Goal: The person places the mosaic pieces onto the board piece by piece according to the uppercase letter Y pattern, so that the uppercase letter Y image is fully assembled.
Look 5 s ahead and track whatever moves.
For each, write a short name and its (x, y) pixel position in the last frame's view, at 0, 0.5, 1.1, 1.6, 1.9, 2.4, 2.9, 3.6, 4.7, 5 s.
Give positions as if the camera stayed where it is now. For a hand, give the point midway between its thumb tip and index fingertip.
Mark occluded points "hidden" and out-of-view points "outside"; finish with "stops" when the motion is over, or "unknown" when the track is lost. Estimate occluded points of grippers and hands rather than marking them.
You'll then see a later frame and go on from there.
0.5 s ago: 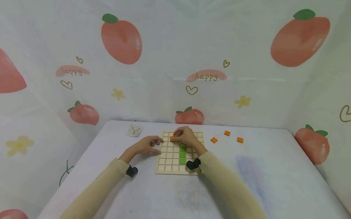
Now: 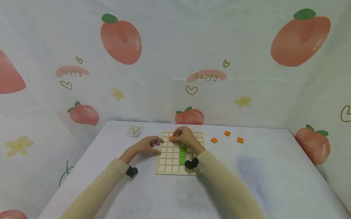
right hand: (170, 139) (170, 140) (170, 140) (178, 138) (188, 139) (205, 141) (214, 139) (211, 140) stops

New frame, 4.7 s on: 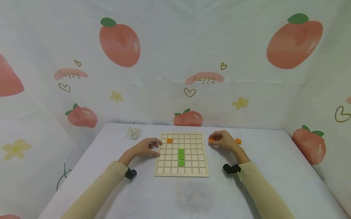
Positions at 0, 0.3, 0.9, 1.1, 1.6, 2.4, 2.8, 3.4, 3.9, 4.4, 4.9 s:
orange square mosaic tile: (212, 141) (210, 140) (203, 141) (199, 142) (188, 145) (179, 144) (177, 144) stops
right hand: (209, 142) (209, 141) (200, 143) (197, 145) (186, 147) (176, 146) (174, 146) (172, 147) (175, 146) (191, 145) (210, 149)

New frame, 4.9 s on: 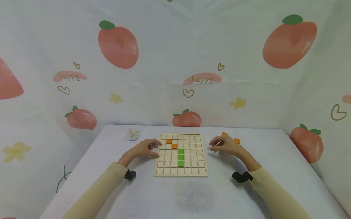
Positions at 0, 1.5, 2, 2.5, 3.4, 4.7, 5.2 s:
orange square mosaic tile: (237, 141) (237, 141) (237, 140) (235, 142) (221, 149) (193, 145) (189, 145)
right hand: (209, 149) (236, 142) (235, 143) (234, 143) (220, 151) (191, 147) (186, 146)

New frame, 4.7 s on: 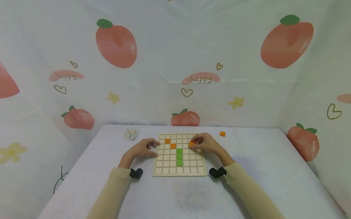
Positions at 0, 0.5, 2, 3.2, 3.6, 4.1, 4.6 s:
right hand: (190, 146) (184, 146) (185, 146) (221, 144) (224, 140) (223, 136) (221, 135)

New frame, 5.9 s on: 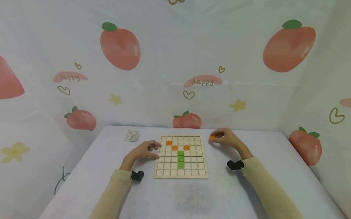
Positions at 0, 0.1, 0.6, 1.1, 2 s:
orange square mosaic tile: (212, 137) (210, 139) (201, 141) (195, 141) (192, 142)
right hand: (211, 140) (209, 141) (199, 143) (192, 143) (190, 144)

